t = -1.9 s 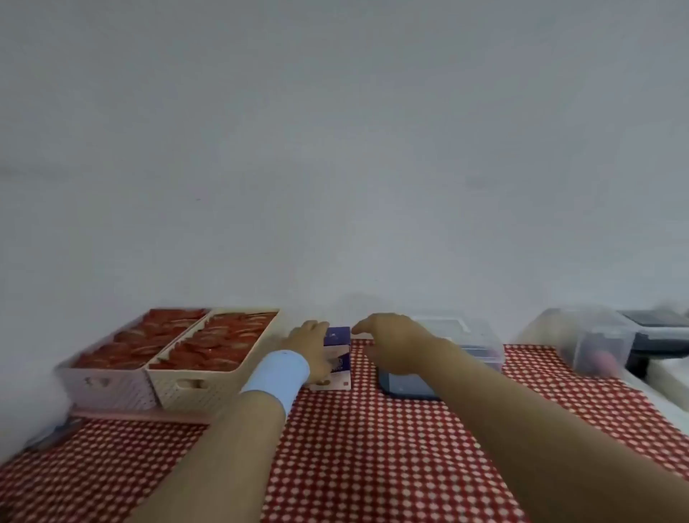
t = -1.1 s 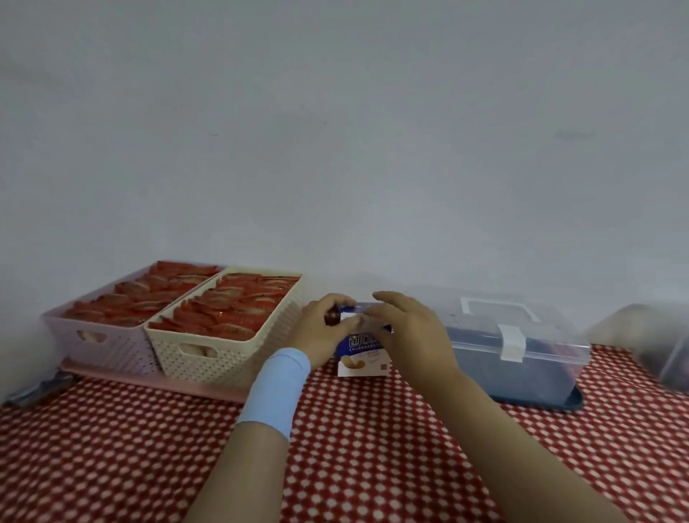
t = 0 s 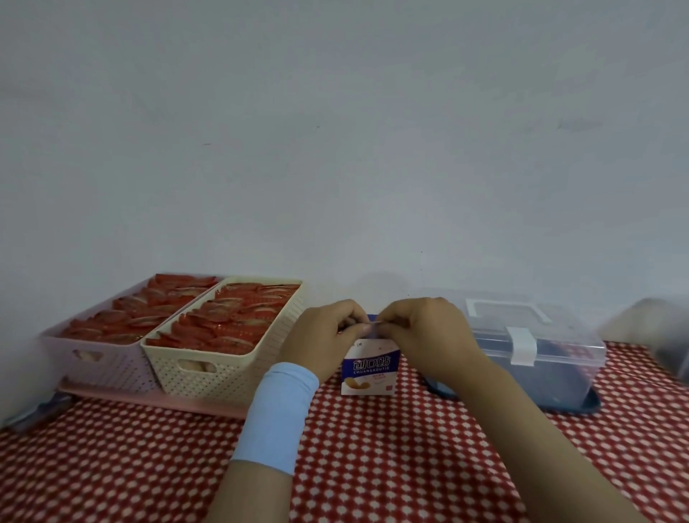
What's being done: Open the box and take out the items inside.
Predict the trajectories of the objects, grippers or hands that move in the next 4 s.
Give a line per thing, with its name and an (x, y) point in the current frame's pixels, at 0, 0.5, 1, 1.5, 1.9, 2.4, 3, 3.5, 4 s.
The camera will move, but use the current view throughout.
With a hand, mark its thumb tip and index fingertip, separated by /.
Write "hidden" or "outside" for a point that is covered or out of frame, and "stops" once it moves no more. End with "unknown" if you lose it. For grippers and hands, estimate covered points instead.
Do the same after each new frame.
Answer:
blue and white bandage carton: (370, 361) (371, 365) (370, 363) (349, 371) (358, 349) (356, 344) (371, 391) (367, 389) (366, 365)
left hand: (367, 324)/(367, 328) (366, 314)/(368, 319) (377, 330)/(371, 306) (351, 309)/(361, 310) (382, 349)/(353, 294) (385, 357)/(357, 290) (372, 325)/(378, 316) (364, 323)/(363, 332) (341, 321)/(331, 291)
right hand: (376, 319)/(373, 326) (383, 314)/(376, 320) (380, 314)/(373, 316) (371, 338)/(369, 323) (367, 323)/(378, 318) (367, 326)/(391, 290) (398, 308)/(401, 295) (368, 320)/(388, 319) (397, 340)/(381, 315)

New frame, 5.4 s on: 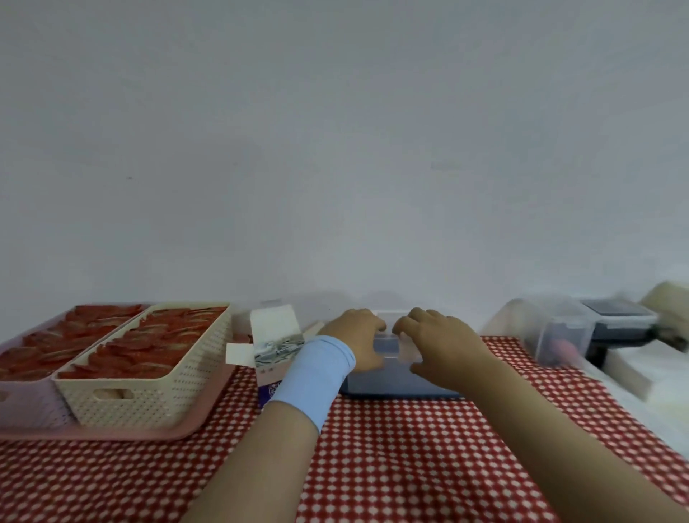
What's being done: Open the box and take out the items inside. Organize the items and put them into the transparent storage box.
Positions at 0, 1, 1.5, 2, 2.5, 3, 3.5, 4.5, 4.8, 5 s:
blue and white bandage carton: (277, 367) (277, 367) (277, 367) (277, 367) (280, 377) (289, 374) (291, 381) stops
transparent storage box with hinged lid: (398, 358) (405, 349) (404, 340) (399, 342) (402, 333) stops
stack of wrapped bandages: hidden hidden hidden hidden hidden hidden (298, 330) (274, 307) (272, 310) (269, 311)
left hand: (385, 361)/(384, 335) (386, 319)/(385, 295) (389, 298)/(391, 269) (377, 312)/(374, 291) (291, 373)/(281, 332) (297, 359)/(291, 316) (297, 335)/(298, 329) (274, 300)/(277, 304) (280, 305)/(275, 309) (276, 304)/(271, 308)
right hand: (407, 366)/(393, 328) (410, 293)/(421, 283) (411, 331)/(406, 287) (393, 314)/(389, 280) (298, 339)/(287, 335) (298, 338)/(297, 335) (300, 323)/(296, 318) (298, 330)/(297, 331) (296, 331)/(297, 332) (305, 309)/(304, 313)

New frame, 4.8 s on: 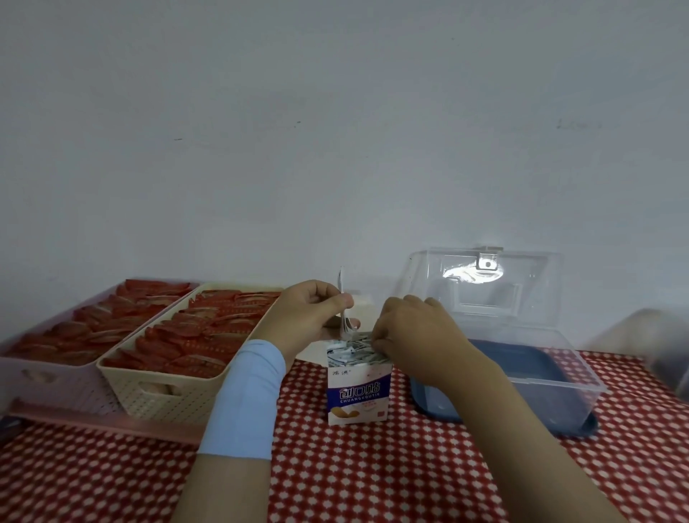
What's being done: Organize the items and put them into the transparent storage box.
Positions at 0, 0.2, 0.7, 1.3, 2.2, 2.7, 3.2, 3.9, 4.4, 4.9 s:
stack of wrapped bandages: (342, 305) (337, 306) (342, 316) (395, 321) (421, 311) (417, 336) (424, 336) (426, 317) (428, 331) (437, 327)
left hand: (352, 299)/(346, 303) (346, 298)/(340, 302) (350, 306)/(344, 309) (389, 309)/(399, 316) (419, 299)/(436, 302) (425, 318)/(439, 317) (426, 321)/(441, 317) (424, 302)/(438, 305) (430, 316)/(444, 310) (433, 340)/(437, 335)
right hand: (368, 332)/(367, 332) (381, 306)/(379, 311) (369, 342)/(362, 342) (407, 302)/(406, 314) (406, 368)/(429, 329) (436, 300)/(432, 279) (444, 290)/(426, 290) (413, 363)/(433, 323) (441, 302)/(428, 303) (450, 296)/(442, 297)

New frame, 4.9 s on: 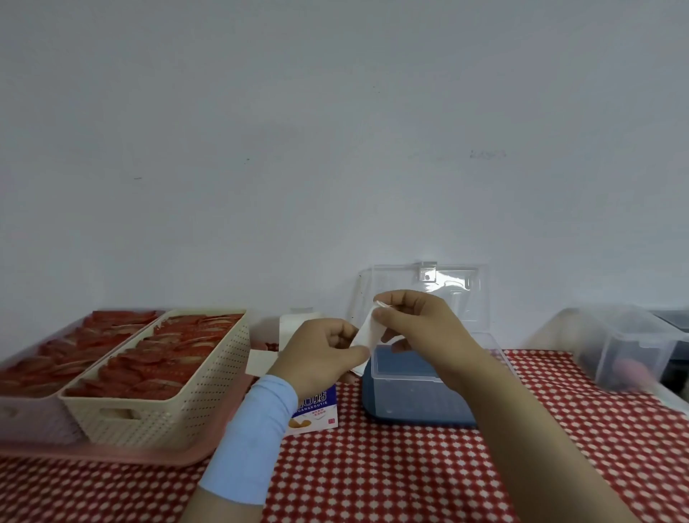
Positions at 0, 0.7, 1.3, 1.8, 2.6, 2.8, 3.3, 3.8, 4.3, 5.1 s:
blue and white bandage carton: (311, 399) (318, 385) (301, 359) (301, 359) (308, 376) (310, 378) stops
stack of wrapped bandages: (367, 338) (385, 327) (393, 385) (389, 391) stops
stack of wrapped bandages: hidden hidden hidden hidden hidden hidden hidden (294, 328) (297, 319) (278, 323)
left hand: (366, 349)/(369, 344) (327, 390)/(326, 336) (376, 347)/(368, 375) (370, 350)/(378, 367) (319, 325)/(317, 316) (311, 367)/(301, 321) (282, 327)/(293, 309) (295, 327)/(291, 326) (292, 309)/(305, 314) (288, 320)/(280, 321)
right hand: (377, 310)/(372, 311) (387, 309)/(385, 317) (391, 366)/(400, 366) (396, 375)/(409, 370) (348, 309)/(340, 309) (323, 329)/(315, 328) (293, 335)/(291, 335) (293, 319)/(292, 318) (305, 300)/(296, 296) (305, 336)/(303, 336)

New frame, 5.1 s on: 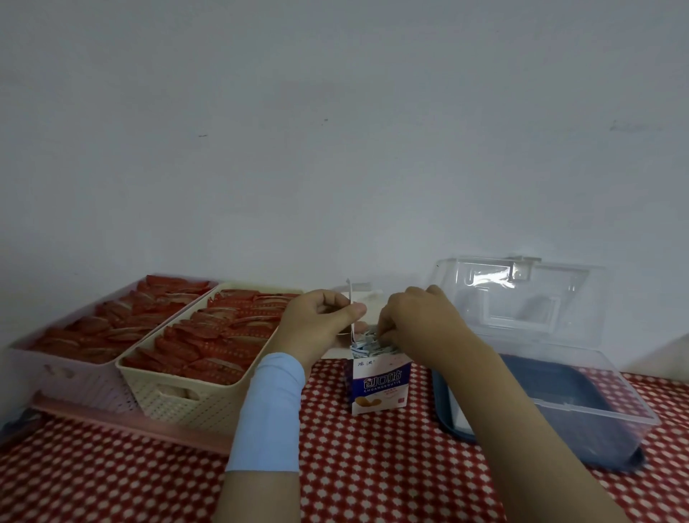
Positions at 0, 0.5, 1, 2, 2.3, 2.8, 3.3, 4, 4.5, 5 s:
stack of wrapped bandages: (351, 312) (350, 312) (427, 336) (447, 321) (444, 324) (449, 342) (455, 334) (531, 363) (503, 410) (498, 414)
left hand: (363, 309)/(352, 310) (363, 307)/(352, 308) (414, 316)/(411, 323) (424, 306)/(443, 306) (426, 313)/(443, 309) (439, 328)/(450, 329) (431, 335)/(433, 327) (453, 349)/(450, 372) (458, 367)/(458, 377) (460, 357)/(462, 375)
right hand: (376, 329)/(372, 328) (385, 315)/(376, 318) (444, 304)/(439, 315) (418, 364)/(439, 332) (415, 370)/(434, 335) (445, 317)/(432, 322) (453, 311)/(445, 308) (524, 351)/(520, 354) (495, 397)/(502, 411) (504, 396)/(506, 402)

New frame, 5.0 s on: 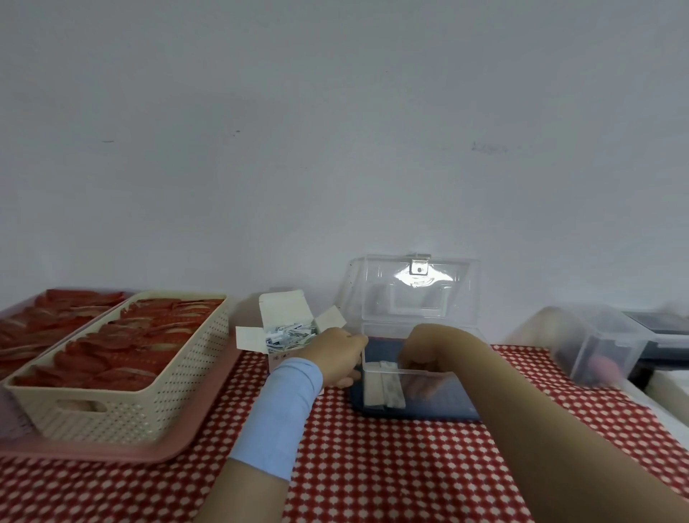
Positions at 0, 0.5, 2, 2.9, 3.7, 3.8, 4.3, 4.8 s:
stack of wrapped bandages: hidden hidden (289, 321) (317, 319) (330, 318) (330, 318) (328, 336) (340, 331)
left hand: (365, 343)/(369, 359) (276, 310)/(287, 306) (279, 314)/(283, 323) (313, 298)/(337, 302) (332, 297)/(350, 304) (331, 300)/(350, 307) (331, 320)/(352, 322) (339, 328)/(339, 321)
right hand: (405, 373)/(408, 379) (328, 299)/(319, 298) (303, 305)/(304, 304) (327, 294)/(320, 290) (319, 361)/(334, 328) (319, 360)/(337, 328) (346, 312)/(334, 299) (354, 308)/(347, 312)

